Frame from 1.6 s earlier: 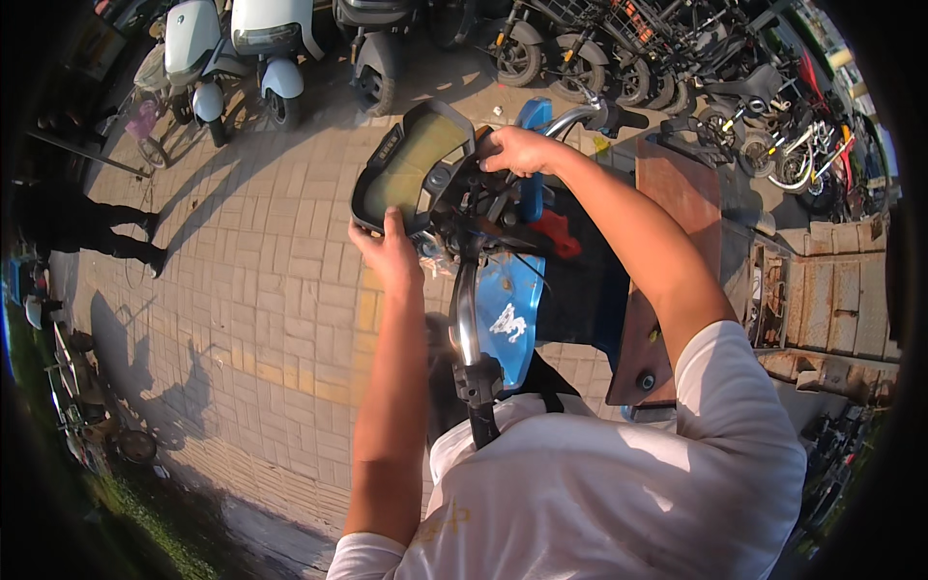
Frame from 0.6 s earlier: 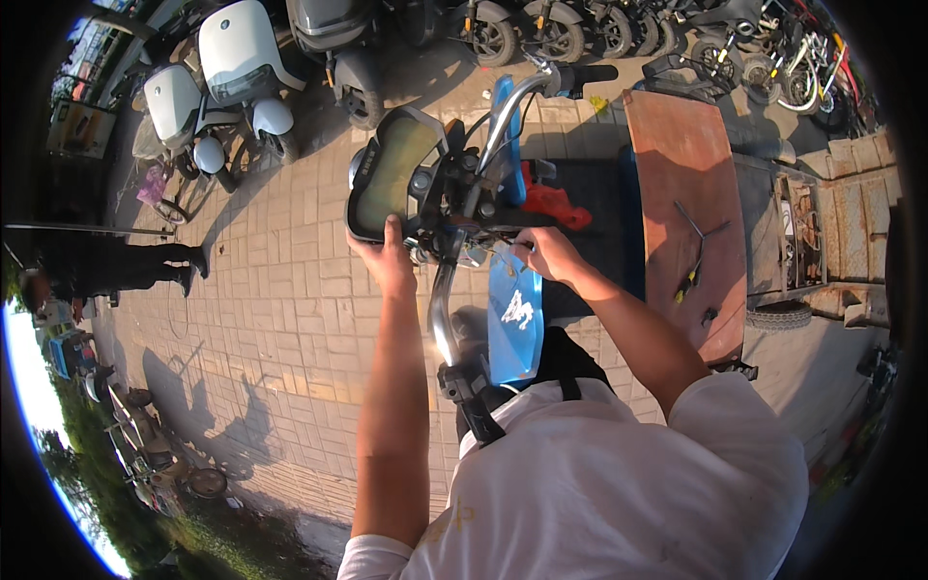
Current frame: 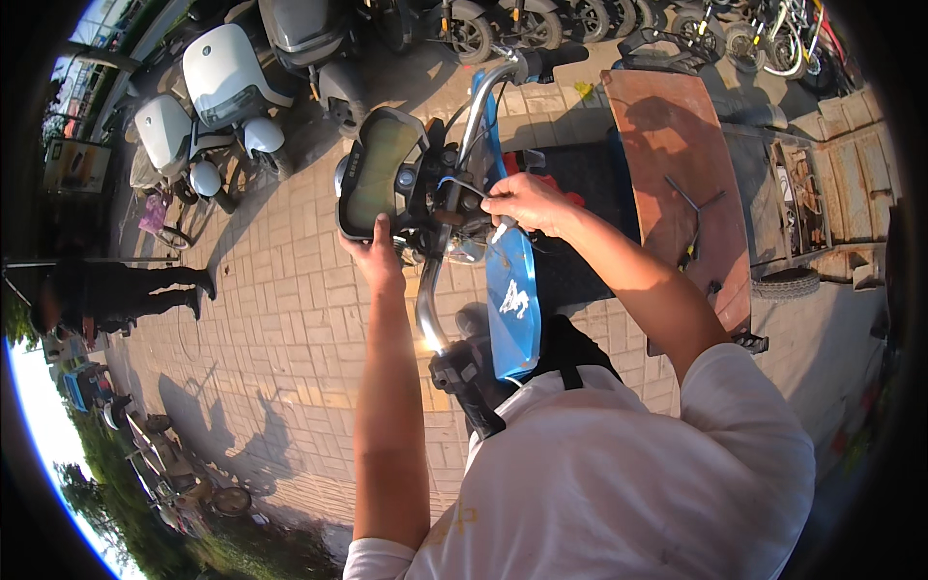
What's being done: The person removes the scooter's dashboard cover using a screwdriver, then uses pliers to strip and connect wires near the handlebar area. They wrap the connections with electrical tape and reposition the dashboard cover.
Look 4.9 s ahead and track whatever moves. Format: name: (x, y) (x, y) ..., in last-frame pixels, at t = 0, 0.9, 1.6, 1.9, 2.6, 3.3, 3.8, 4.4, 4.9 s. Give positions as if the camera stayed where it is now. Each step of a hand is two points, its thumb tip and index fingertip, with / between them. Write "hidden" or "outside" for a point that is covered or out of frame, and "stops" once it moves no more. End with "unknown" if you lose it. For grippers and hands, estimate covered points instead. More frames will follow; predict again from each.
black scooter dashboard display: (381, 174) (383, 174) (383, 174) (383, 174) (383, 174) (383, 179) (381, 179) (369, 195) (374, 185)
black cable with white connector: (476, 190) (548, 152) (441, 107) (459, 132) (453, 156) hidden hidden hidden hidden
left hand: (382, 216)/(349, 216) (420, 296)/(427, 293) (441, 236)/(447, 222) (443, 220)/(449, 215) (441, 371)/(447, 371) (336, 222)/(329, 231) (337, 225)/(344, 216) (357, 237)/(364, 235) (369, 216)/(367, 218)
right hand: (483, 206)/(489, 213) (540, 170)/(542, 183) (428, 129)/(440, 140) (447, 163)/(455, 175) (440, 188)/(447, 193) (569, 269)/(564, 267) (689, 252)/(698, 242) (441, 207)/(433, 195) (426, 216)/(425, 195)

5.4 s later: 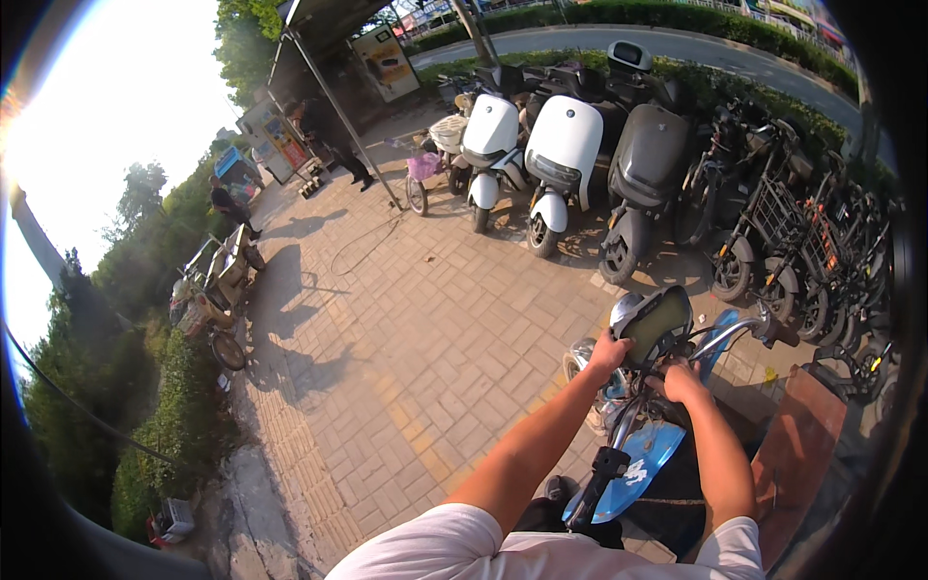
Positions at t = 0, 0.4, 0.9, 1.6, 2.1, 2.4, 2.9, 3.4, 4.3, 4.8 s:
yellow and black screwdriver: (748, 533) (748, 533) (748, 533) (748, 533) (748, 533) (748, 533) (748, 533) (748, 533) (748, 533) (734, 472)
left hand: (631, 338)/(619, 331) (643, 345)/(628, 337) (651, 345)/(634, 338) (604, 321)/(596, 321) (584, 334)/(559, 322) (591, 375)/(565, 357) (703, 481)/(697, 480) (721, 467)/(725, 478) (685, 439)/(694, 440) (686, 419)/(700, 416)
right hand: (647, 380)/(656, 362) (683, 434)/(686, 434) (679, 513)/(684, 516) (712, 560)/(710, 564) (732, 531)/(738, 528) (750, 515)/(754, 513) (755, 502)/(760, 500) (718, 491)/(726, 480) (751, 525)/(757, 525) (745, 497)/(757, 476)

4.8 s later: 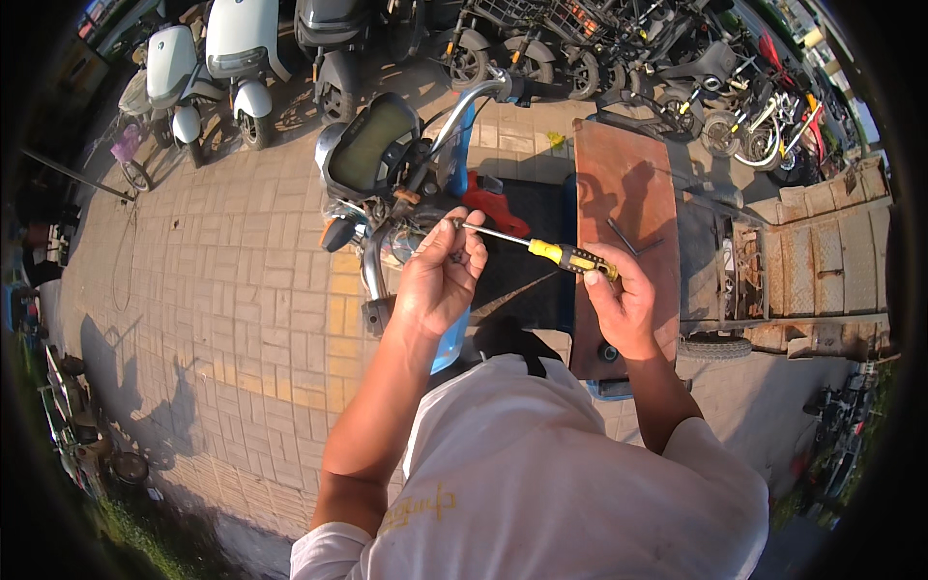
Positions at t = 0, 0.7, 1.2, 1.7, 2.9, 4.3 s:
yellow and black screwdriver: (551, 251) (498, 222) (492, 203) (487, 172) (449, 141) hidden
small metal screw: (460, 223) (428, 200) (435, 177) (434, 155) hidden hidden
left hand: (443, 223)/(461, 211) (421, 199)/(432, 202) (424, 172)/(434, 177) (390, 173)/(342, 124) (386, 173)/(351, 113) (384, 171)/(351, 113)
right hand: (586, 274)/(586, 245) (535, 229)/(519, 221) (526, 205)/(513, 203) (512, 174)/(506, 170) (456, 140)/(457, 134) (413, 132)/(419, 121)

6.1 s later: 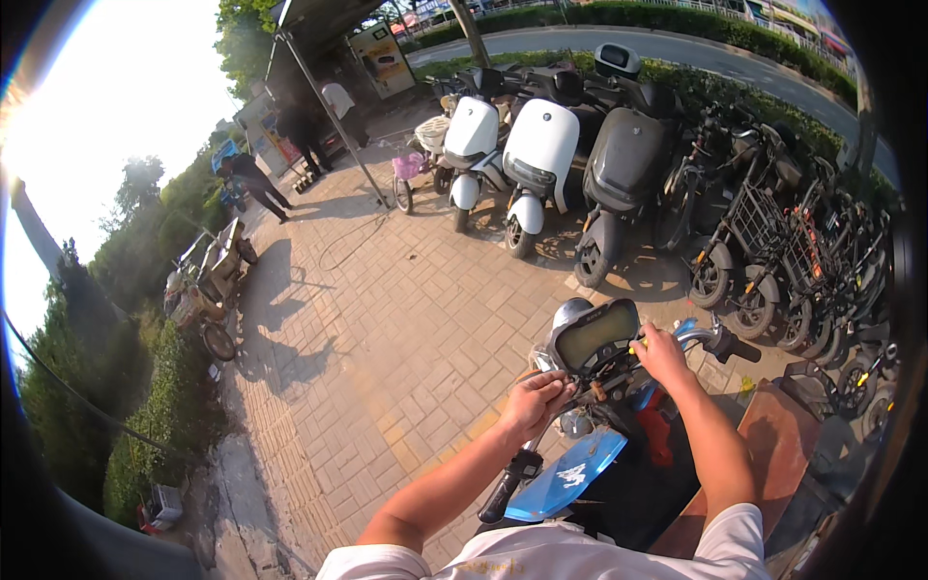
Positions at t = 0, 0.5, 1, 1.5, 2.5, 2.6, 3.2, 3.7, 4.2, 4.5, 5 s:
yellow and black screwdriver: (635, 345) (653, 365) (649, 402) (645, 410) (632, 416) (629, 411) (619, 384) stops
left hand: (558, 378)/(565, 377) (586, 364)/(593, 365) (584, 360)/(595, 361) (587, 368)/(597, 369) (595, 392)/(599, 387) (601, 397)/(600, 386) (601, 388)/(591, 374) (601, 386)/(595, 376) (599, 376)/(593, 369) (562, 338)/(528, 334) (569, 344)/(563, 342)
right hand: (636, 349)/(644, 334) (668, 370)/(671, 363) (665, 415)/(674, 405) (654, 432)/(665, 423) (636, 430)/(644, 422) (633, 420)/(640, 412) (620, 388)/(626, 379) (621, 379)/(626, 373) stops

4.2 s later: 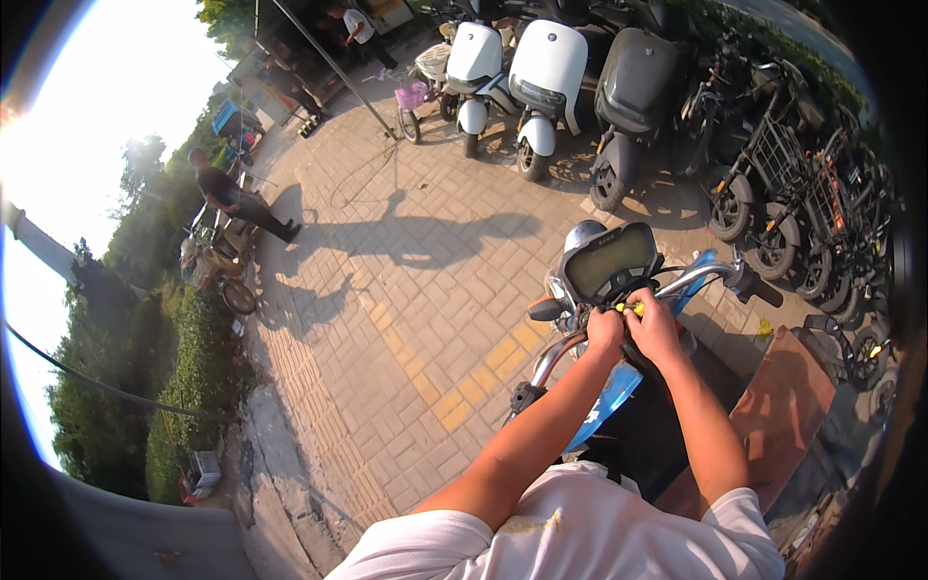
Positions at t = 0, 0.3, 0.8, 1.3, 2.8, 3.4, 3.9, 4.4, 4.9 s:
left hand: (613, 306)/(607, 299) (573, 264)/(538, 260) (581, 271)/(576, 268) (584, 274)/(580, 267) (613, 303)/(613, 284) (607, 302)/(610, 278) (605, 301)/(610, 279) (606, 295)/(606, 277) (588, 281)/(592, 268)
right hand: (629, 311)/(634, 300) (628, 312)/(633, 302) (628, 313)/(635, 306) (624, 308)/(626, 296) (612, 288)/(620, 286) (604, 295)/(612, 292) (599, 288)/(610, 292) (608, 292)/(609, 291) (610, 295)/(616, 295)

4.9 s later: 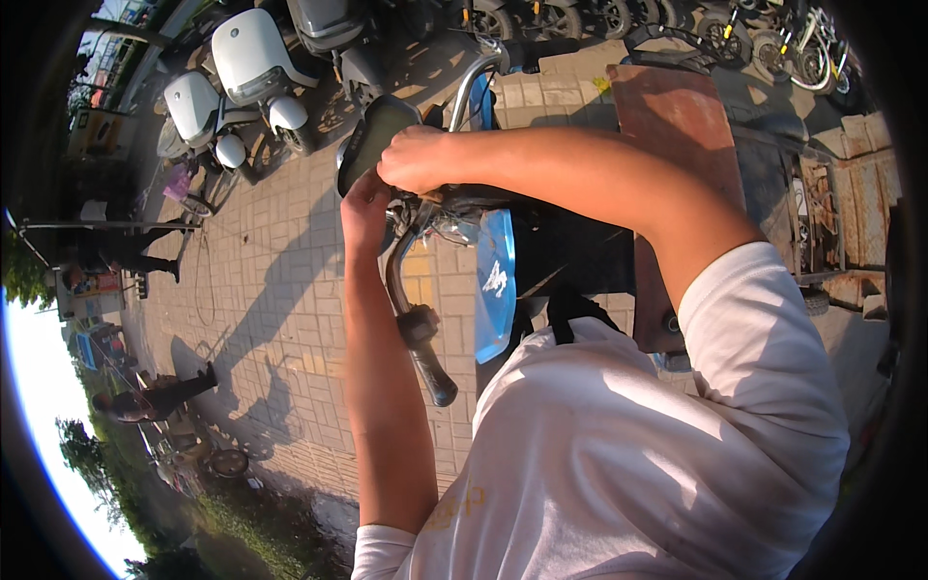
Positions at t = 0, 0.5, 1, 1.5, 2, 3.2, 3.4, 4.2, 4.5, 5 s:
yellow and black screwdriver: hidden hidden (456, 180) (478, 140) (442, 138) (426, 132) (424, 133) (424, 130) hidden hidden
left hand: (378, 187)/(375, 174) (369, 190)/(353, 185) (360, 196)/(344, 192) (355, 200)/(334, 199) (367, 195)/(332, 192) (372, 190)/(334, 190) (372, 189)/(334, 190) (372, 191)/(333, 192) (370, 193)/(332, 192) (365, 194)/(329, 194)
right hand: (402, 179)/(409, 173) (411, 184)/(411, 174) (475, 188)/(484, 178) (492, 151)/(490, 135) (450, 140)/(443, 132) (426, 127)/(427, 113) (420, 129)/(422, 114) (421, 131)/(421, 114) (422, 134)/(418, 117) (428, 137)/(425, 132)

